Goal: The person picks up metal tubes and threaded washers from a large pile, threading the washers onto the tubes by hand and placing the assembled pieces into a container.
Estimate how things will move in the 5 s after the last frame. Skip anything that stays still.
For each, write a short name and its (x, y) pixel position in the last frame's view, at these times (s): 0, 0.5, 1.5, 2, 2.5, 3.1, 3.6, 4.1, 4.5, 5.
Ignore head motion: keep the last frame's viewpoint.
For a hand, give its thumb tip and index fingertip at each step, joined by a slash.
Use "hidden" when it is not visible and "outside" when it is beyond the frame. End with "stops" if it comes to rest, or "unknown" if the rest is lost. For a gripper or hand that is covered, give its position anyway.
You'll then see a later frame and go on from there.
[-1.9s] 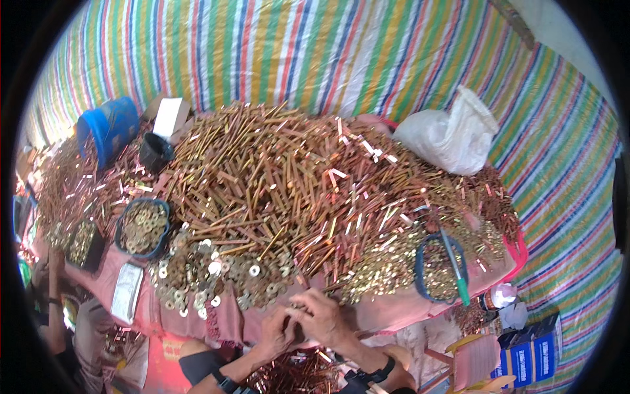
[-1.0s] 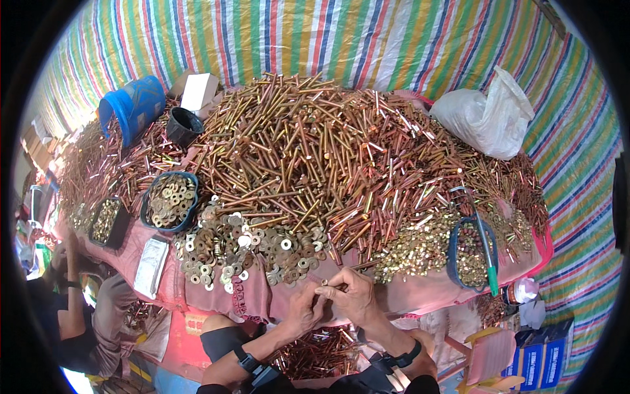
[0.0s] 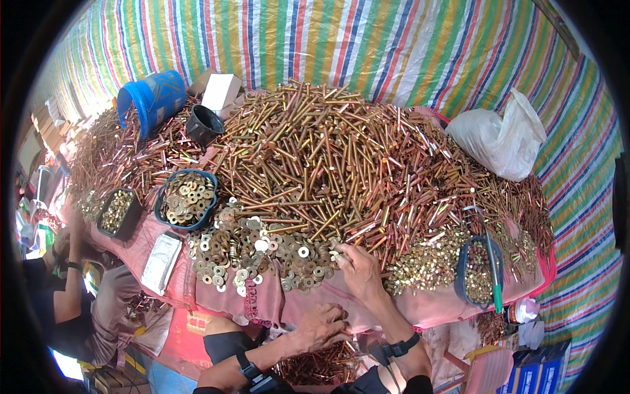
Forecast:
flat metal washer: hidden hidden hidden hidden (334, 255) (335, 256) (349, 268) (359, 275) (355, 277) (339, 291)
left hand: (348, 337)/(344, 328) (340, 338)/(341, 328) (329, 304)/(329, 303) (335, 305)/(334, 304) (335, 305)/(336, 303) (336, 306)/(334, 305) (334, 300)/(333, 297) (336, 293)/(338, 293) stops
right hand: (340, 257)/(342, 248) (330, 219)/(337, 225) (337, 252)/(338, 241) (336, 251)/(338, 240) (339, 258)/(342, 252) (341, 263)/(344, 253) (349, 271)/(346, 271) (361, 279)/(355, 277) (361, 276)/(354, 274) (343, 293)/(336, 283)

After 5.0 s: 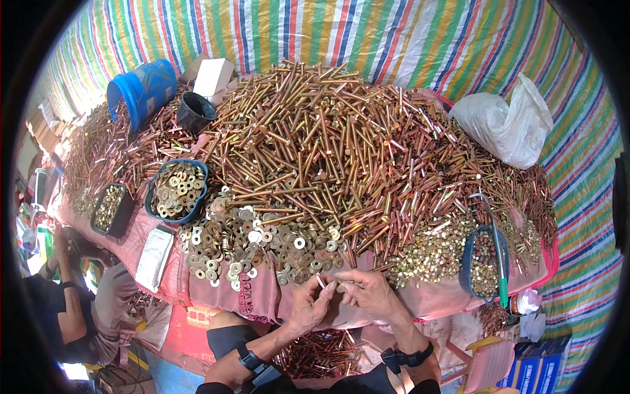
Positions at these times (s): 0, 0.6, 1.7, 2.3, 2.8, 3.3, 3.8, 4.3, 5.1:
flat metal washer: hidden hidden hidden hidden hidden hidden hidden (339, 265) (332, 285)
right hand: (342, 286)/(335, 276) (346, 283)/(339, 275) (360, 376)/(357, 372) (260, 197)/(257, 181) (386, 258)/(384, 253) (352, 262)/(358, 259) (342, 261)/(346, 251) (342, 267)/(347, 260) (335, 277)/(338, 275)

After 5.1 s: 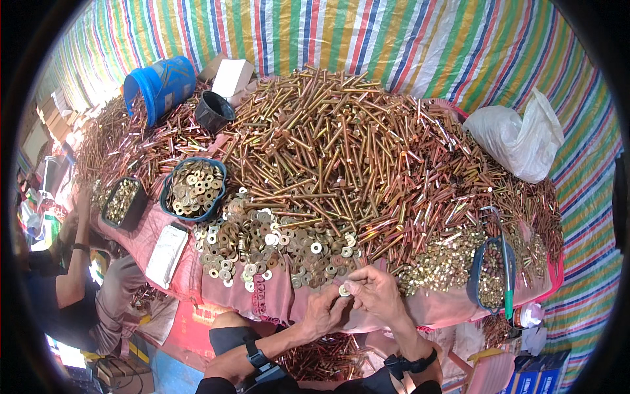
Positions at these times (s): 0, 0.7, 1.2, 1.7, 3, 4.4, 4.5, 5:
copper-coloured metal tube: hidden (360, 261) (361, 276) (346, 285) hidden hidden hidden (354, 299)
left hand: (346, 297)/(345, 293) (348, 298)/(350, 287) (349, 296)/(350, 287) (340, 299)/(342, 278) (348, 297)/(351, 294) (350, 303)/(348, 299) (349, 302)/(348, 297) (354, 307)/(352, 299)
right hand: (349, 282)/(352, 281) (359, 273)/(366, 276) (356, 282)/(357, 282) (345, 298)/(351, 292) (386, 286)/(386, 282) (346, 303)/(352, 290) (345, 302)/(352, 290) (351, 302)/(359, 302)

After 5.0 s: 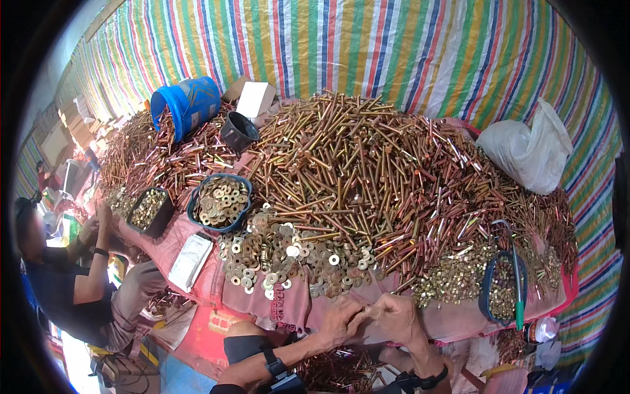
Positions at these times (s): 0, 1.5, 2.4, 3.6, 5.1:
bunch of long brass bolts: hidden (349, 225) (373, 233) (361, 292) (316, 286)
left hand: (368, 318)/(367, 310) (360, 350)/(361, 342) (355, 322)/(360, 313) (357, 299)/(359, 284) (342, 285)/(335, 278)
right hand: (364, 310)/(372, 311) (334, 231)/(358, 231) (379, 242)/(390, 243) (358, 307)/(373, 301) (337, 311)/(344, 302)

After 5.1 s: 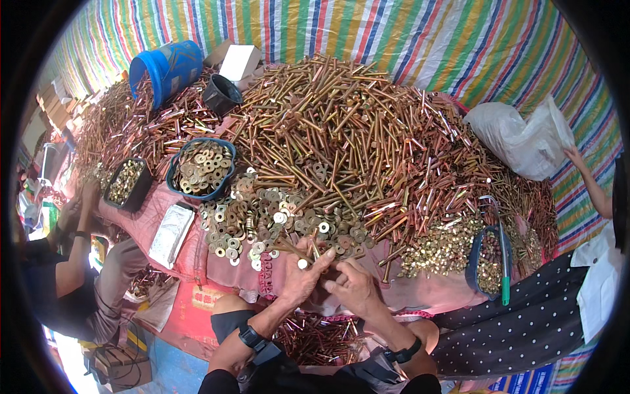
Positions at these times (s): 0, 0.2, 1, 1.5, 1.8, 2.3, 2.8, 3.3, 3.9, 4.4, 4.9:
bunch of long brass bolts: (306, 255) (304, 258) (290, 255) (299, 258) (296, 255) (307, 263) (315, 267) (334, 267) stops
left hand: (334, 253)/(325, 246) (330, 253)/(323, 244) (311, 252)/(310, 243) (297, 241)/(295, 234) (307, 249)/(304, 238) (320, 263)/(322, 249) (326, 271)/(326, 256) (349, 271)/(351, 262) (352, 277)/(350, 266) stops
right hand: (328, 281)/(334, 271) (321, 275)/(330, 268) (319, 287)/(323, 274) (348, 267)/(352, 259) (351, 268)/(348, 259) (348, 269)/(350, 254) (329, 265)/(329, 246) (388, 257)/(389, 250) (393, 251)/(396, 258) (396, 262)/(393, 253) (372, 247)/(370, 239)

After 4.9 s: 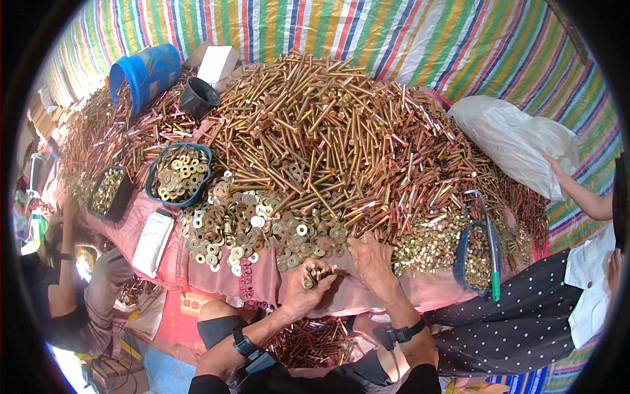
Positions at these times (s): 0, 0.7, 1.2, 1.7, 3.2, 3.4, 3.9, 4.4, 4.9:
flat metal washer: hidden (350, 246) (349, 247) (349, 258) (337, 274) (338, 270) (332, 273) hidden hidden
copper-coloured metal tube: hidden hidden hidden hidden (374, 253) (369, 245) (346, 262) (329, 265) (331, 268)
right hand: (354, 248)/(352, 239) (350, 262)/(350, 257) (352, 253)/(354, 243) (349, 257)/(348, 254) (369, 260)/(378, 262) (366, 251)/(368, 246) (343, 268)/(351, 242) (389, 259)/(391, 253) (383, 264)/(391, 262)

